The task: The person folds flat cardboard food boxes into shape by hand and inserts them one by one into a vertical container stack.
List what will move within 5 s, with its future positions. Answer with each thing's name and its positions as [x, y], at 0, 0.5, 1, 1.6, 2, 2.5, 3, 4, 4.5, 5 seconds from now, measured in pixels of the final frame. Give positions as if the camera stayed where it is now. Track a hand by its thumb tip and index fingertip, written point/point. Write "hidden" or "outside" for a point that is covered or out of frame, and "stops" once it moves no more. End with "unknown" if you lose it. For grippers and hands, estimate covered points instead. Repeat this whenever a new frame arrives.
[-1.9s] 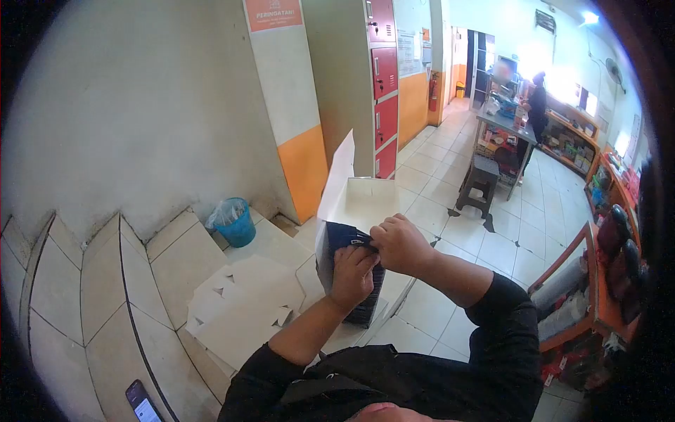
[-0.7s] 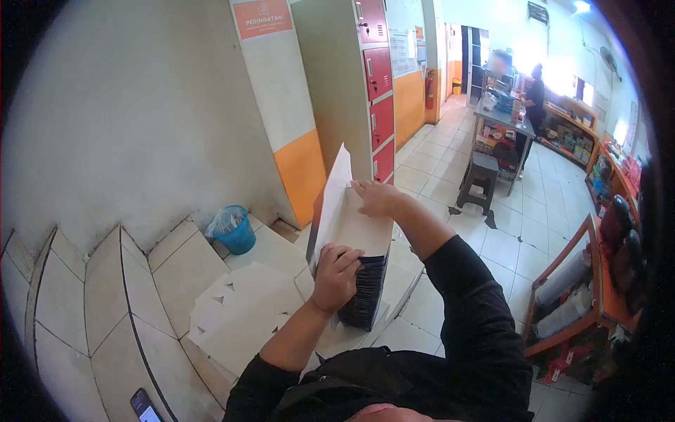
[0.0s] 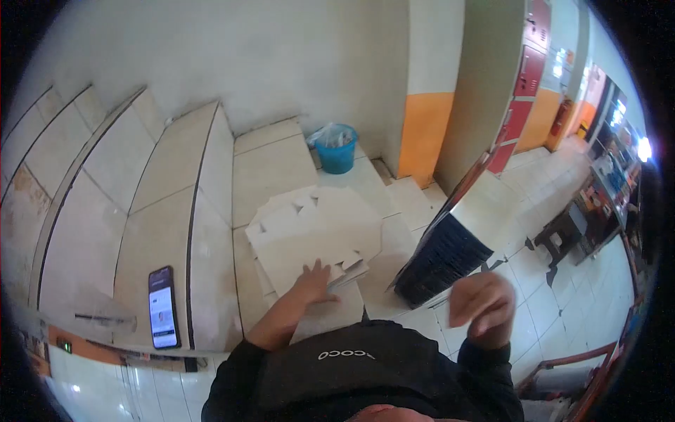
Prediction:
blue and white cardboard food box: [311, 237] [305, 245] [307, 245] [309, 243] [254, 254] [311, 258] [330, 298] [519, 406] [549, 374] [532, 395]
left hand: [335, 294]/[325, 268] [320, 275]/[314, 271] [320, 285]/[314, 275] [310, 261]/[308, 257] [238, 250]/[241, 246] [318, 279]/[313, 258] [339, 338]/[348, 324] [450, 421]/[491, 410] [522, 396]/[524, 391] [514, 404]/[510, 402]
right hand: [481, 334]/[462, 323] [353, 332]/[343, 330] [334, 333]/[327, 332] [334, 325]/[327, 323] [296, 320]/[284, 273] [359, 311]/[352, 292] [358, 341]/[358, 318] [542, 395]/[542, 389] [518, 411]/[534, 400] outside/[513, 421]

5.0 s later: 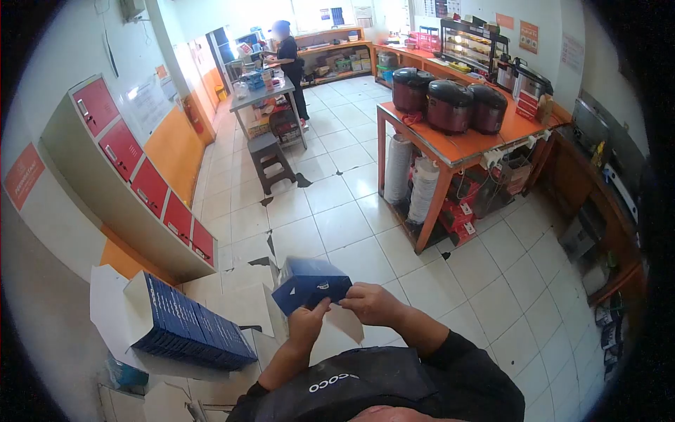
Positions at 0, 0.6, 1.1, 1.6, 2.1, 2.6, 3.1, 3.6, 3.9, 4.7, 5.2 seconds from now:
blue and white cardboard food box: [309, 290] [341, 320] [339, 325] [259, 283] [90, 323] [114, 312] [119, 307] [130, 304] stops
left hand: [327, 301]/[327, 303] [338, 344]/[343, 338] [336, 347]/[340, 342] [208, 335]/[190, 320] [153, 343]/[148, 334] [155, 338]/[149, 326] [149, 338]/[145, 334] [149, 339]/[144, 335] [147, 337]/[142, 333] outside [204, 403]/[189, 398]
right hand: [350, 307]/[344, 304] [339, 325]/[333, 316] [343, 340]/[341, 335] [290, 303]/[290, 297] [116, 327]/[115, 316] [145, 321]/[141, 317] [155, 326]/[153, 323] [125, 283]/[123, 271] [127, 284]/[130, 272] [181, 313]/[184, 317] [239, 354]/[242, 354]

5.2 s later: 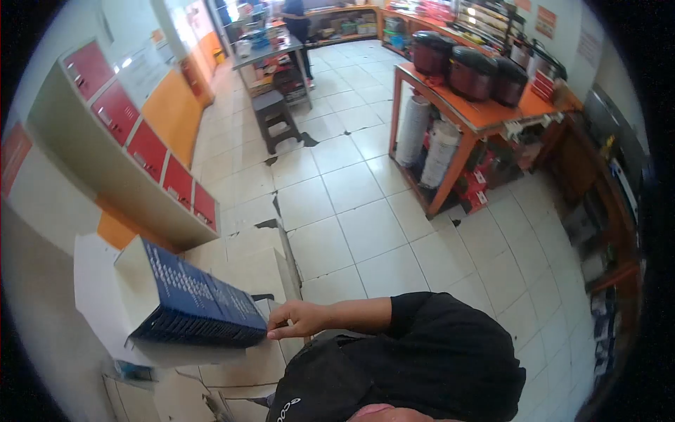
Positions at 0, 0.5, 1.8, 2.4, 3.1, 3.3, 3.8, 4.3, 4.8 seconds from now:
blue and white cardboard food box: [185, 401] hidden [428, 305] [416, 278] [444, 304] [443, 313] [438, 322] [390, 288] [411, 313]
left hand: [224, 393]/[205, 387] [258, 345]/[234, 336] [455, 316]/[454, 303] [449, 303]/[450, 296] [439, 357]/[444, 344] [449, 365]/[454, 349] [360, 397]/[399, 372] [409, 335]/[401, 322] [428, 327]/[424, 321]
right hand: [272, 338]/[274, 336] [411, 255]/[416, 226] [494, 331]/[499, 322] [458, 316]/[461, 299] [460, 308]/[453, 295] [458, 331]/[451, 327] [493, 288]/[490, 290] [439, 341]/[467, 290] [476, 342]/[476, 328]

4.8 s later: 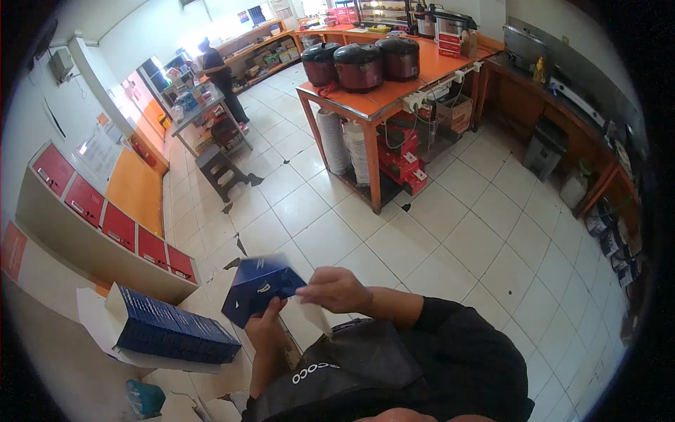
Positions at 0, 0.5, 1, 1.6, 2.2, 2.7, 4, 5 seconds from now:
blue and white cardboard food box: [264, 290] [270, 277] [308, 324] [256, 293] [87, 324] [98, 321] [100, 320] [103, 317]
left hand: [275, 298]/[276, 295] [303, 301]/[304, 295] [316, 342]/[323, 333] [245, 329]/[236, 309] [127, 340]/[122, 334] [128, 339]/[121, 333] [126, 333]/[121, 331] [126, 334]/[123, 332]
right hand: [306, 304]/[303, 292] [293, 303]/[288, 297] [297, 314]/[296, 310] [281, 322]/[281, 310] [95, 323]/[96, 312] [109, 324]/[107, 316] [111, 324]/[112, 315] [90, 305]/[85, 303]

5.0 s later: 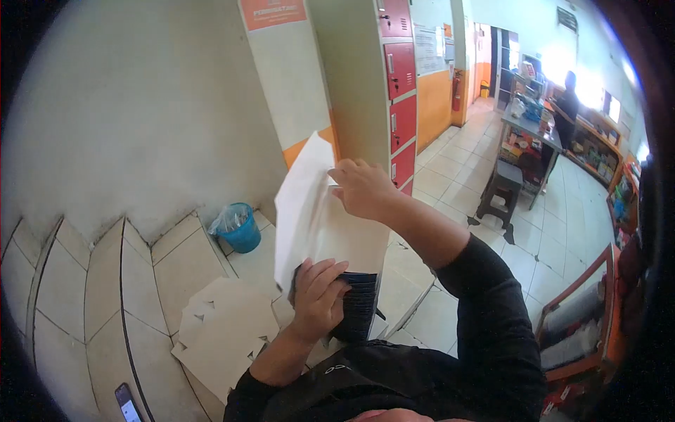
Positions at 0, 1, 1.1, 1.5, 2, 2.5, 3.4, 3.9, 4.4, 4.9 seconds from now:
blue and white cardboard food box: [227, 335] [227, 335] [227, 335] [227, 335] [225, 335] [184, 343] [245, 353] [257, 355] [256, 370] [213, 352]
left hand: [343, 288]/[344, 285] [342, 342]/[348, 331] [313, 341]/[315, 325] [251, 375]/[231, 360] [227, 359]/[223, 359] [185, 363]/[178, 351] [255, 385]/[252, 368] [266, 392]/[266, 375] [275, 408]/[278, 394] [169, 396]/[176, 374]
right hand: [337, 185]/[332, 169] [462, 311]/[450, 280] [498, 416]/[488, 419] outside outside [237, 360]/[219, 353] [224, 347]/[220, 340] [237, 327]/[231, 317] [262, 385]/[257, 388] [239, 309]/[235, 305]

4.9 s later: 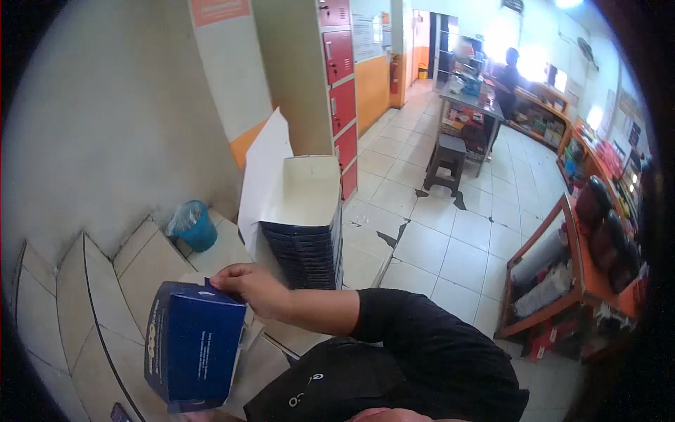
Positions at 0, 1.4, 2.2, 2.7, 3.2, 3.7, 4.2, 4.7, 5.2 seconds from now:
blue and white cardboard food box: [195, 343] [186, 329] [209, 334] [159, 289] [290, 158] [290, 173] [285, 171] [288, 173] [297, 168]
left hand: [162, 401]/[164, 375] [235, 342]/[227, 330] [254, 356]/[249, 347] [229, 358]/[211, 353] [301, 245]/[306, 226] [315, 239]/[320, 226] [321, 244]/[329, 231] [319, 242]/[324, 231] [310, 238]/[306, 230]
right hand: [213, 281]/[208, 280] [241, 359]/[228, 350] [240, 342]/[233, 342] [228, 325]/[225, 318] [322, 177]/[328, 160] [315, 208]/[321, 200] [321, 214]/[325, 212] [319, 222]/[323, 215] [332, 221]/[331, 218]

